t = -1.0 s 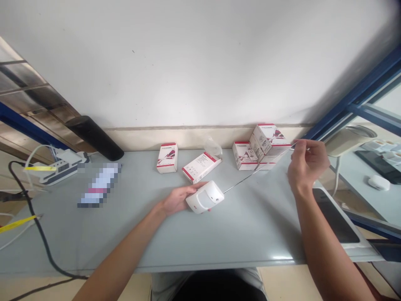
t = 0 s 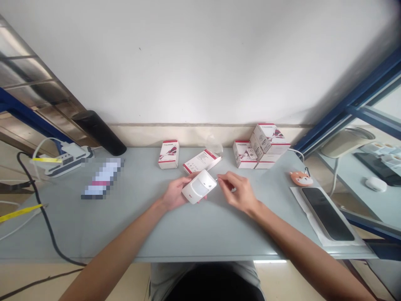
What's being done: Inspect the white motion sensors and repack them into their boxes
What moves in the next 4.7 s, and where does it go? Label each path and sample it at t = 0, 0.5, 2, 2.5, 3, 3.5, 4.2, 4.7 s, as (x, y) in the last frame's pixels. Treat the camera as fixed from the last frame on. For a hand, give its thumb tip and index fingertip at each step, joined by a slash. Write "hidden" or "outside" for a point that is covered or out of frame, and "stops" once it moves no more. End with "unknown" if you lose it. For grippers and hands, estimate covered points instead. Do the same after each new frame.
white motion sensor: (199, 187) (198, 183) (200, 181) (201, 182) (199, 179) (208, 175) (211, 176) (209, 178)
clear plastic bag: (213, 144) (213, 144) (216, 160) (214, 158) (215, 155) (222, 166) (216, 175) (213, 177)
left hand: (192, 180)/(206, 174) (191, 177)/(205, 176) (193, 177)/(199, 171) (194, 177)/(198, 170) (191, 175)/(198, 171) (203, 178)/(206, 173) (207, 189)/(206, 168) (210, 193)/(207, 173)
right hand: (220, 181)/(217, 181) (216, 147)/(218, 145) (215, 164)/(207, 163) (210, 174)/(205, 166) (210, 171)/(203, 170) (209, 182)/(209, 170) (213, 188)/(209, 179) (210, 192)/(205, 182)

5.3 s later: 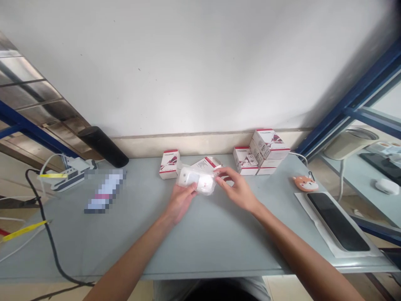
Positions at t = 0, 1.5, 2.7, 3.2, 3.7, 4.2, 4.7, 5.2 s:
white motion sensor: (196, 181) (207, 193) (201, 199) (225, 158) (233, 154) (227, 156) (223, 156) (230, 158)
clear plastic bag: (198, 181) (206, 195) (201, 200) (225, 157) (233, 154) (228, 154) (223, 154) (232, 156)
red and white sensor box: (206, 166) (206, 166) (206, 166) (205, 166) (211, 175) (207, 174) (205, 173) (206, 178)
left hand: (197, 182)/(197, 171) (197, 184)/(201, 172) (191, 176)/(202, 187) (208, 175)/(204, 161) (208, 185)/(212, 172) (207, 181)/(208, 170) (209, 182)/(202, 167) (208, 183)/(205, 173)
right hand: (215, 180)/(213, 175) (218, 179)/(224, 184) (208, 214)/(202, 179) (224, 173)/(224, 154) (229, 169)/(234, 151) (224, 172)/(236, 165) (226, 170)/(228, 163) (224, 174)/(244, 147)

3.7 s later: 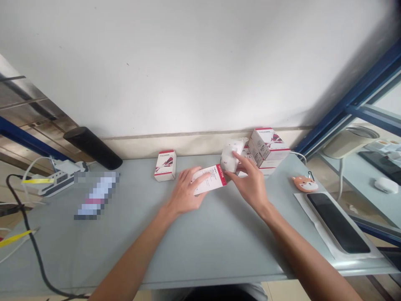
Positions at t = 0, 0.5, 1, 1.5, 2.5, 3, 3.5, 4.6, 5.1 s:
white motion sensor: (232, 156) (225, 157) (221, 157) (228, 159) (216, 164) hidden hidden hidden hidden
clear plastic bag: (232, 155) (226, 155) (221, 155) (230, 158) (218, 162) hidden hidden hidden hidden
red and white sensor box: (209, 179) (204, 178) (202, 176) (202, 183) (212, 189) (213, 198) (217, 199) stops
left hand: (206, 188)/(210, 174) (205, 184)/(206, 172) (206, 184)/(199, 169) (205, 185)/(203, 175) (220, 194)/(196, 164) (217, 193)/(207, 175) (217, 194)/(212, 181) (210, 190)/(210, 178) (212, 190)/(211, 174)
right hand: (228, 171)/(232, 152) (222, 174)/(235, 166) (225, 172)/(226, 164) (222, 176)/(243, 148) (226, 182)/(232, 158) (226, 178)/(222, 175) (221, 183)/(221, 176) (223, 184)/(223, 187) (224, 181)/(223, 184)

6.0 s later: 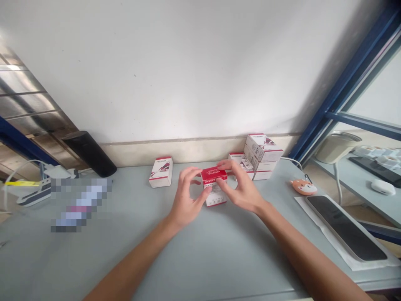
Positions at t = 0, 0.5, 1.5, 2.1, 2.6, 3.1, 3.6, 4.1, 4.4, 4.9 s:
red and white sensor box: (215, 186) (215, 190) (217, 193) (217, 192) (213, 190) (218, 191) (221, 191) (222, 191) (220, 191) (217, 191)
left hand: (207, 188)/(203, 172) (212, 193)/(202, 171) (213, 201)/(218, 185) (213, 197)/(204, 189) (217, 201)/(209, 189) (218, 204)/(216, 198) (220, 205)/(218, 199) (221, 208)/(221, 203) (220, 207)/(220, 202) (211, 198)/(211, 185)
right hand: (218, 180)/(218, 173) (220, 178)/(218, 174) (236, 166)/(234, 160) (244, 169)/(237, 170) (218, 188)/(215, 190) (229, 182)/(228, 190) (229, 182)/(228, 188) (229, 184)/(232, 189) (222, 184)/(228, 177) (239, 163)/(235, 159)

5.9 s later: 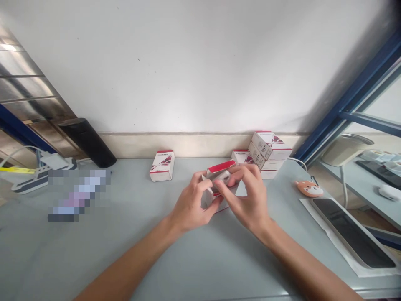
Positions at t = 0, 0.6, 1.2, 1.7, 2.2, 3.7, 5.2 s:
red and white sensor box: (219, 187) (219, 186) (219, 187) (221, 189) (220, 189) (194, 182) (185, 162)
left hand: (217, 197)/(216, 186) (216, 194)/(215, 179) (217, 193)/(224, 176) (216, 191)/(222, 173) (216, 189)/(220, 174) (173, 165)/(173, 156) (173, 172)/(178, 163)
right hand: (221, 180)/(232, 188) (223, 182)/(219, 182) (232, 179)/(229, 182) (236, 171)/(236, 167) (230, 171)/(231, 173) (201, 197)/(194, 183) (264, 149)/(275, 136)

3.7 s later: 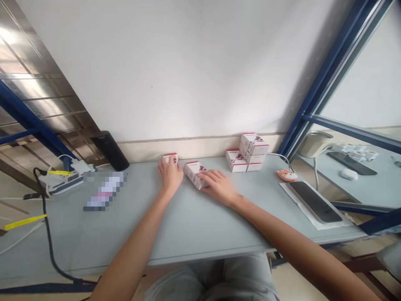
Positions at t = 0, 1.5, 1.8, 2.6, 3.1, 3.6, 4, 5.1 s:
red and white sensor box: (196, 175) (188, 161) stops
red and white sensor box: (247, 145) (247, 143) (243, 140) (214, 173) (224, 182) (213, 175) (210, 171) (216, 173)
left hand: (178, 164)/(178, 157) (178, 170)/(182, 163) (194, 170)/(197, 164) (214, 181)/(211, 171) (212, 186)/(225, 185) (211, 181)/(210, 184) (207, 176)/(210, 176) (206, 179)/(217, 177)
right hand: (203, 186)/(197, 176) (248, 146)/(255, 136) (247, 145)/(250, 138) (218, 176)/(220, 165) (221, 162)/(220, 165) (224, 173)/(221, 173) (222, 170)/(216, 168) (230, 165)/(228, 168)

